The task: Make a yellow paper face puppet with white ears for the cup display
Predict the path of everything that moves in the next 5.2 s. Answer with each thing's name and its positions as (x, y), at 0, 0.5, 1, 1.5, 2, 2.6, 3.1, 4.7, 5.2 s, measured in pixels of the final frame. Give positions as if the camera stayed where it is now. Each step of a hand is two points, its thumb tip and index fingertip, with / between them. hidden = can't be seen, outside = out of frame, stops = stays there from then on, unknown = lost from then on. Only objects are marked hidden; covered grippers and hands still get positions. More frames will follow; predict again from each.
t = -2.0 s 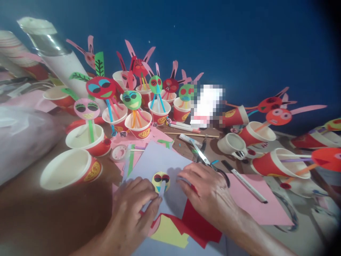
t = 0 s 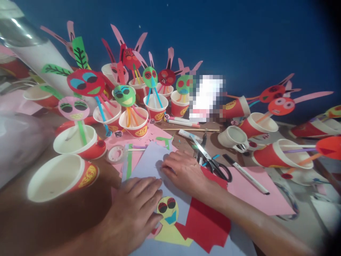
pale lavender cut paper sheet: (156, 172) (156, 172) (156, 172) (156, 172) (156, 172) (156, 172) (156, 172) (161, 181) (126, 146)
small white paper ear: (178, 165) (179, 162) hidden hidden hidden hidden (174, 166) (187, 167) (181, 174)
left hand: (161, 209)/(165, 197) (165, 200)/(168, 188) (164, 202)/(169, 185) (163, 205)/(168, 186) (162, 209)/(167, 188) (153, 194)/(160, 193) (154, 193)/(159, 194) (133, 165)/(129, 171) (97, 161)/(91, 166)
right hand: (165, 165)/(166, 171) (188, 153)/(186, 150) (199, 161)/(194, 159) (187, 186)/(183, 178) (179, 182)/(174, 173) (157, 169)/(160, 164) (173, 164)/(172, 160) (189, 157)/(193, 160) (189, 168)/(190, 171)

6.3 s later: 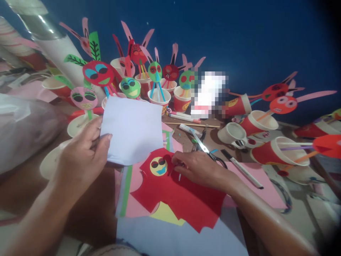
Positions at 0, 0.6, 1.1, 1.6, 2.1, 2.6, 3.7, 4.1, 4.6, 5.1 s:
yellow paper face: (158, 166) (158, 166) (158, 166) (158, 166) (166, 173) (166, 161) (160, 164) stops
pale lavender cut paper sheet: (133, 130) (154, 147) (154, 149) (149, 140) (149, 140) (150, 153) (153, 152) stops
small white paper ear: hidden hidden hidden hidden hidden hidden (188, 167) (185, 165) (171, 169) (168, 167)
left hand: (108, 136)/(104, 119) (157, 172)/(165, 162) (147, 169)/(153, 159) (132, 151)/(131, 156) (135, 152)/(133, 156) (144, 178)/(150, 180) (154, 195)/(161, 178) (155, 195)/(160, 179) (169, 176)/(167, 182) (166, 174)/(161, 183)
right hand: (178, 166)/(174, 165) (184, 167)/(182, 171) (187, 169)/(188, 171) (174, 163)/(175, 162) (168, 166)/(172, 166) (174, 157)/(178, 160) (188, 159)/(189, 162) (189, 163)/(191, 168) (171, 166)/(177, 170) (174, 157)/(173, 162)

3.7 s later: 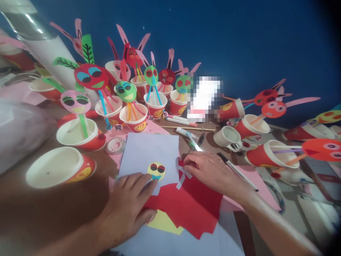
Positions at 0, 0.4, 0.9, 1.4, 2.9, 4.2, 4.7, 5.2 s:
small white paper ear: (185, 171) (182, 170) (168, 175) (166, 173) (170, 176) (170, 171) stops
small white paper ear: (181, 182) (181, 182) (181, 182) (181, 182) (181, 182) (190, 187) (176, 197) (171, 193)
left hand: (151, 203)/(158, 184) (151, 203)/(157, 186) (166, 183)/(165, 189) (164, 181)/(158, 190) (167, 201)/(171, 201) (168, 200)/(174, 192) (177, 196)/(171, 207) (174, 191)/(162, 201)
right hand: (185, 164)/(186, 167) (187, 167)/(188, 172) (169, 173)/(175, 176) (171, 163)/(170, 168) (179, 174)/(178, 182) (191, 175)/(191, 181) (179, 190)/(181, 196) (178, 173)/(174, 185)

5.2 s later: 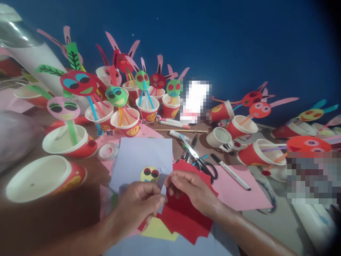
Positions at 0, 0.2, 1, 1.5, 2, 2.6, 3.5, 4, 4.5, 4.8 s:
small white paper ear: (164, 176) (164, 176) (164, 176) (164, 176) (164, 176) (164, 176) (164, 179) (171, 189) (169, 199) (168, 195)
small white paper ear: (162, 199) (163, 201) (166, 189) (177, 174) (172, 176) (175, 177) (177, 174) stops
left hand: (167, 196)/(155, 207) (167, 196)/(157, 208) (162, 197)/(157, 209) (168, 213)/(169, 201) (169, 212)/(169, 196) (168, 215)/(168, 196) (166, 223)/(165, 200) (165, 224)/(165, 199) (160, 212)/(164, 192) (160, 211)/(165, 193)
right hand: (171, 177)/(167, 190) (166, 188)/(168, 193) (165, 194)/(171, 200) (180, 174)/(185, 182) (178, 175)/(177, 179) (181, 177)/(180, 181) (177, 187)/(168, 186) (187, 205)/(178, 204) (186, 196)/(176, 199) (184, 196)/(174, 195)

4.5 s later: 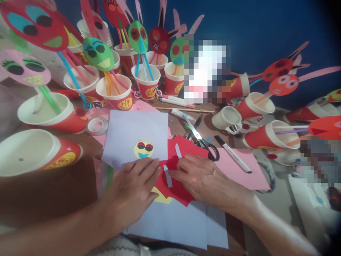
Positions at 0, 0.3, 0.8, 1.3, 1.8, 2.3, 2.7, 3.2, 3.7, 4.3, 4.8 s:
black-handled scissors: (200, 139) (200, 139) (200, 139) (200, 135) (203, 142) (208, 149) (212, 155) stops
clear pen with black grip: hidden hidden hidden hidden hidden hidden hidden hidden hidden (206, 115) (230, 146)
left hand: (158, 188)/(162, 170) (158, 187)/(164, 171) (159, 191)/(161, 179) (156, 192)/(162, 177) (154, 191)/(161, 177) (157, 189)/(163, 176) (155, 190)/(161, 176) (161, 195)/(162, 176) stops
right hand: (185, 175)/(175, 178) (183, 175)/(172, 174) (180, 178)/(171, 175) (200, 135)/(202, 135) (206, 142)/(205, 143) (203, 127)/(197, 119) (203, 130)/(195, 124) (203, 132)/(198, 131) (203, 131)/(200, 132) (213, 120)/(209, 116) (219, 140)/(229, 138)

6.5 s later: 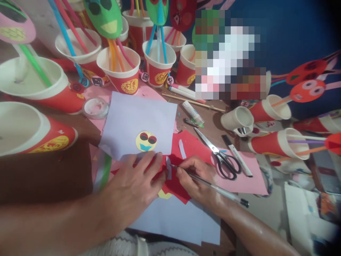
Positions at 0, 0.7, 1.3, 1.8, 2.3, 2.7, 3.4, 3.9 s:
clear pen with black grip: (210, 186) (207, 188) (209, 190) (211, 191) (211, 191) (210, 191) (211, 192) (214, 196)
left hand: (157, 185)/(160, 174) (156, 184)/(161, 174) (157, 182)/(161, 173) (158, 185)/(161, 174) (157, 183)/(163, 174) (158, 187)/(166, 174) (162, 200)/(164, 184) (162, 199)/(161, 185)
right hand: (178, 170)/(182, 173) (177, 170)/(181, 173) (178, 172)/(182, 176) (180, 174)/(183, 179) (179, 174)/(182, 179) (179, 173)/(183, 178) (179, 174)/(183, 179) (180, 179)/(185, 184)

